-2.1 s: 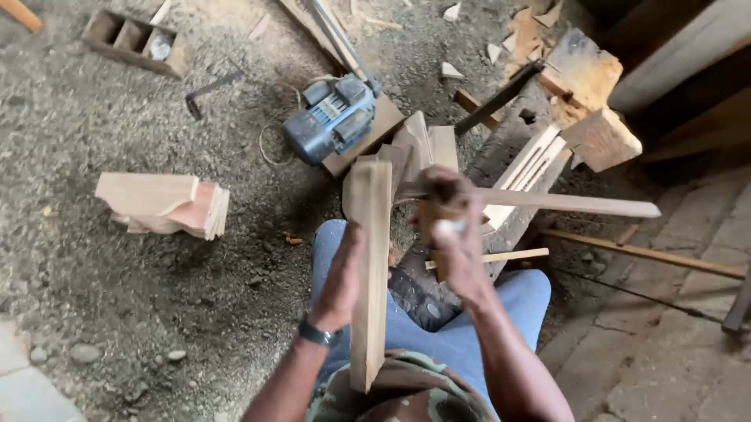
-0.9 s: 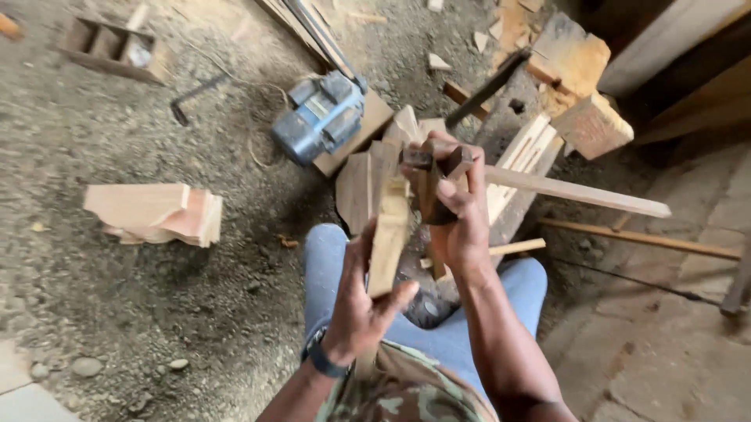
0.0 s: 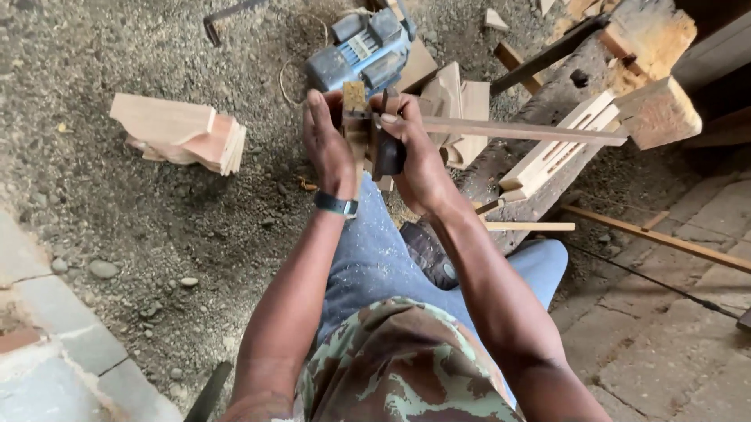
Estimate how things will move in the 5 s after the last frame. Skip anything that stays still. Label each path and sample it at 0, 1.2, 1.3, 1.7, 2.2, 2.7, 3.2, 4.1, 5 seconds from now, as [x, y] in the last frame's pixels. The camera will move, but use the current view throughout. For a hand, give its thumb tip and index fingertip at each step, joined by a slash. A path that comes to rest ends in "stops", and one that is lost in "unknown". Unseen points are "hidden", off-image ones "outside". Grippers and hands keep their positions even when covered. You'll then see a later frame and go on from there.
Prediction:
wooden board with mortise slot: [356, 123] [368, 195] [373, 211] [363, 250] [375, 230] [376, 227] [368, 232] [401, 229] [424, 232]
dark wooden marking gauge: [437, 127] [433, 126] [435, 139] [446, 264] [454, 268] [450, 270] [487, 235] [490, 191] [530, 168]
left hand: [313, 93]/[339, 88] [342, 177]/[354, 171] [346, 187]/[356, 177] [362, 252]/[379, 253] [380, 241]/[375, 234] [385, 244]/[368, 236] [368, 312]/[368, 234] [382, 171]/[399, 155] [409, 196]/[422, 179]
right hand: [382, 118]/[373, 102] [373, 118]/[384, 120] [380, 133]/[392, 133] [397, 288]/[396, 274] [413, 286]/[407, 271] [406, 280]/[404, 273] [488, 242]/[480, 229] [424, 220]/[433, 187] [473, 153]/[481, 140]

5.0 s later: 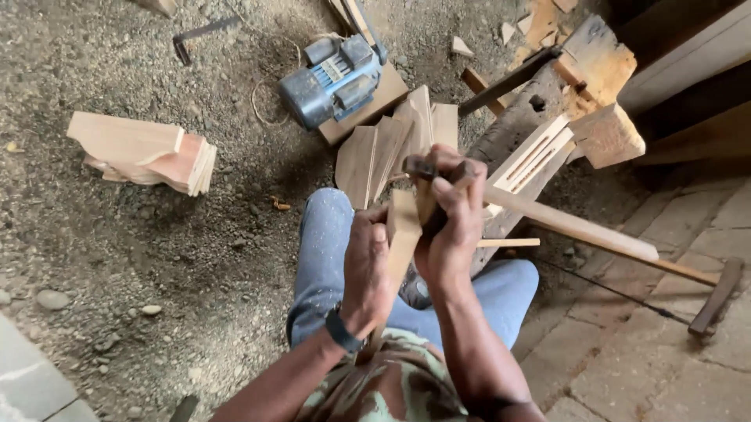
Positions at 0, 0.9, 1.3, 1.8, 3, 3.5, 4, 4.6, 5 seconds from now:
wooden board with mortise slot: [397, 258] [339, 162] [338, 154] [338, 160] [340, 233] [343, 234] [343, 236] [345, 232] [326, 204]
dark wooden marking gauge: [493, 197] [419, 170] [405, 174] [401, 177] [418, 252] [414, 268] [410, 274] [412, 269] [463, 286]
left hand: [380, 224]/[394, 205] [298, 172]/[325, 129] [302, 129]/[325, 135] [313, 146]/[325, 157] [342, 238]/[330, 227] [336, 244]/[329, 234] [343, 260]/[335, 248] [344, 265]/[336, 246] [336, 262]/[315, 220]
right hand: [439, 183]/[446, 170] [368, 172]/[363, 151] [361, 183]/[366, 167] [348, 188]/[356, 173] [397, 260]/[387, 246] [382, 293]/[380, 276] [363, 292]/[368, 286] [363, 281]/[368, 276] [436, 285]/[436, 280]

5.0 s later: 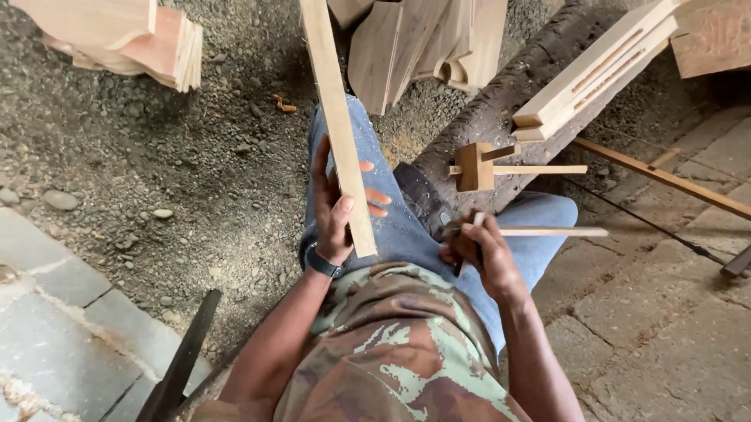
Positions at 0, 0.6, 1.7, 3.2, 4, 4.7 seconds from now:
wooden board with mortise slot: [337, 123] [353, 112] [347, 174] [398, 222] [396, 230] [381, 209]
dark wooden marking gauge: [499, 232] [493, 205] [569, 241] stops
light wooden marking gauge: [487, 168] [487, 168] [487, 168] [509, 186] [514, 215] [588, 174]
left hand: [350, 200]/[323, 142] [357, 194]/[335, 130] [332, 159]/[361, 105] [382, 206]/[454, 176] [400, 212]/[440, 176] [358, 116]/[383, 103]
right hand: [464, 225]/[464, 219] [452, 195]/[466, 210] [364, 217]/[367, 148] [477, 232]/[521, 184] [530, 277]/[479, 190] [605, 228]/[640, 114]

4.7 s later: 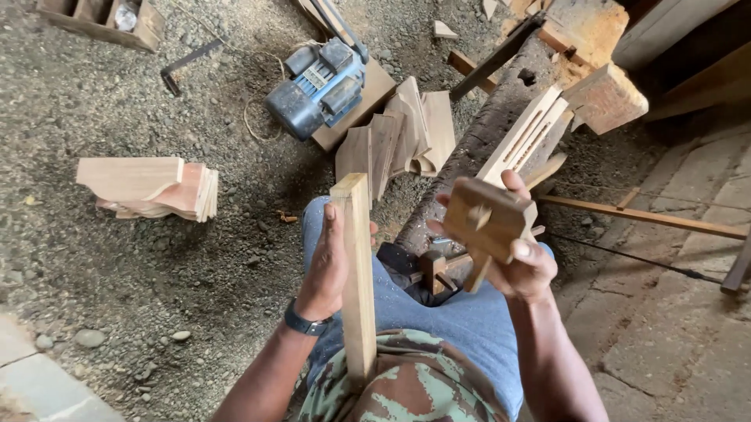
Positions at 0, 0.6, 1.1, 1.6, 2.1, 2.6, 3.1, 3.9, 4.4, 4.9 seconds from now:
wooden board with mortise slot: [357, 275] [361, 272] [369, 278] [379, 276] [308, 212] [310, 190] [313, 183] [332, 197] [339, 278] [328, 250]
light wooden marking gauge: [493, 217] [424, 197] [429, 221] [455, 178] [421, 141] [380, 156] [383, 156] [383, 133] [402, 232] [401, 268]
left hand: [323, 209]/[347, 199] [322, 219]/[331, 190] [331, 236]/[339, 201] [353, 259]/[368, 208] [273, 201]/[275, 127] [269, 183]/[285, 144] [260, 141]/[292, 139] [289, 191]/[312, 197] [314, 250]/[319, 245] [327, 243]/[326, 236]
right hand: [515, 252]/[510, 171] [386, 227]/[382, 191] [378, 258]/[388, 231] [406, 189]/[415, 165] [400, 129]/[369, 95] [328, 142]/[318, 135] [332, 150]/[330, 138] [328, 136]/[336, 132] [355, 250]/[360, 231] [368, 278]/[363, 265]

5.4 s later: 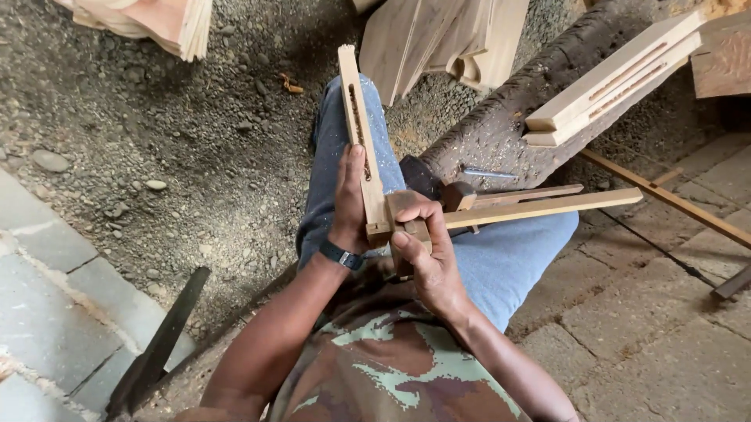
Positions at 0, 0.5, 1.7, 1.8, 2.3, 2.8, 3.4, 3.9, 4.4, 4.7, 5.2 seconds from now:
wooden board with mortise slot: [363, 147] [363, 142] [425, 201] [429, 202] [447, 224] [442, 218] [440, 212] [444, 223] [393, 93] [399, 61] [407, 59]
light wooden marking gauge: [449, 220] [452, 204] [593, 162] [592, 179] [638, 180] [649, 105] [588, 211] [652, 131] [588, 133] [531, 100] [524, 94]
left hand: [354, 142]/[348, 141] [366, 146]/[353, 141] [417, 130]/[443, 81] [394, 124]/[422, 60] [438, 168]/[462, 129] [431, 156]/[447, 112] [429, 141]/[458, 118] [436, 203]/[437, 119] [389, 172]/[362, 49] [332, 70]/[374, 24] [371, 13]/[381, 36]
right hand: [395, 231]/[400, 218] [405, 211]/[405, 198] [502, 204]/[530, 139] [486, 215]/[513, 156] [539, 186]/[562, 138] [597, 80]/[602, 47] [484, 239]/[512, 200] [545, 135]/[559, 93] [564, 151]/[538, 73] [478, 96]/[461, 48] [460, 86]/[465, 49]

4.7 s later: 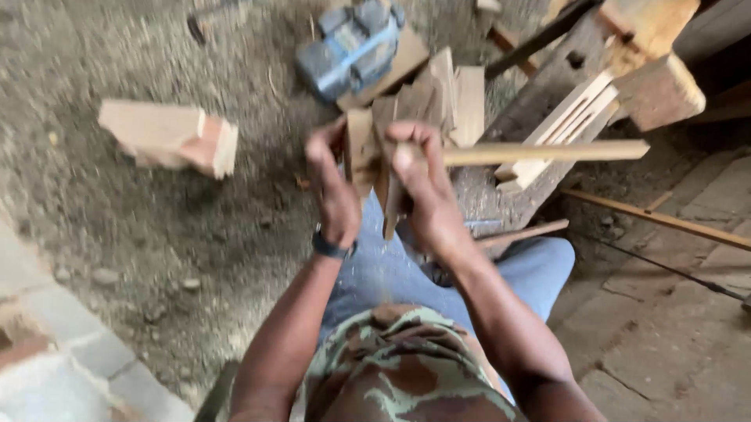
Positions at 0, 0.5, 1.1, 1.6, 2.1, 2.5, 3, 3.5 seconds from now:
wooden board with mortise slot: [361, 150] [368, 148] [382, 194] [361, 226] [368, 236] [369, 235] [368, 233] [347, 201]
light wooden marking gauge: [446, 157] [446, 155] [443, 112] [435, 212] [445, 267] [448, 275] [443, 273] [526, 271]
left hand: [316, 162]/[343, 132] [338, 126]/[349, 138] [349, 180]/[357, 180] [346, 204]/[341, 206] [369, 237]/[358, 238] [372, 239]/[360, 238] [371, 246]/[357, 237] [356, 239]/[332, 192]
right hand: [406, 160]/[397, 136] [401, 157]/[402, 136] [380, 107]/[386, 102] [391, 210]/[394, 197] [408, 275]/[407, 264] [409, 286]/[411, 275] [400, 278]/[403, 268] [530, 258]/[529, 252]

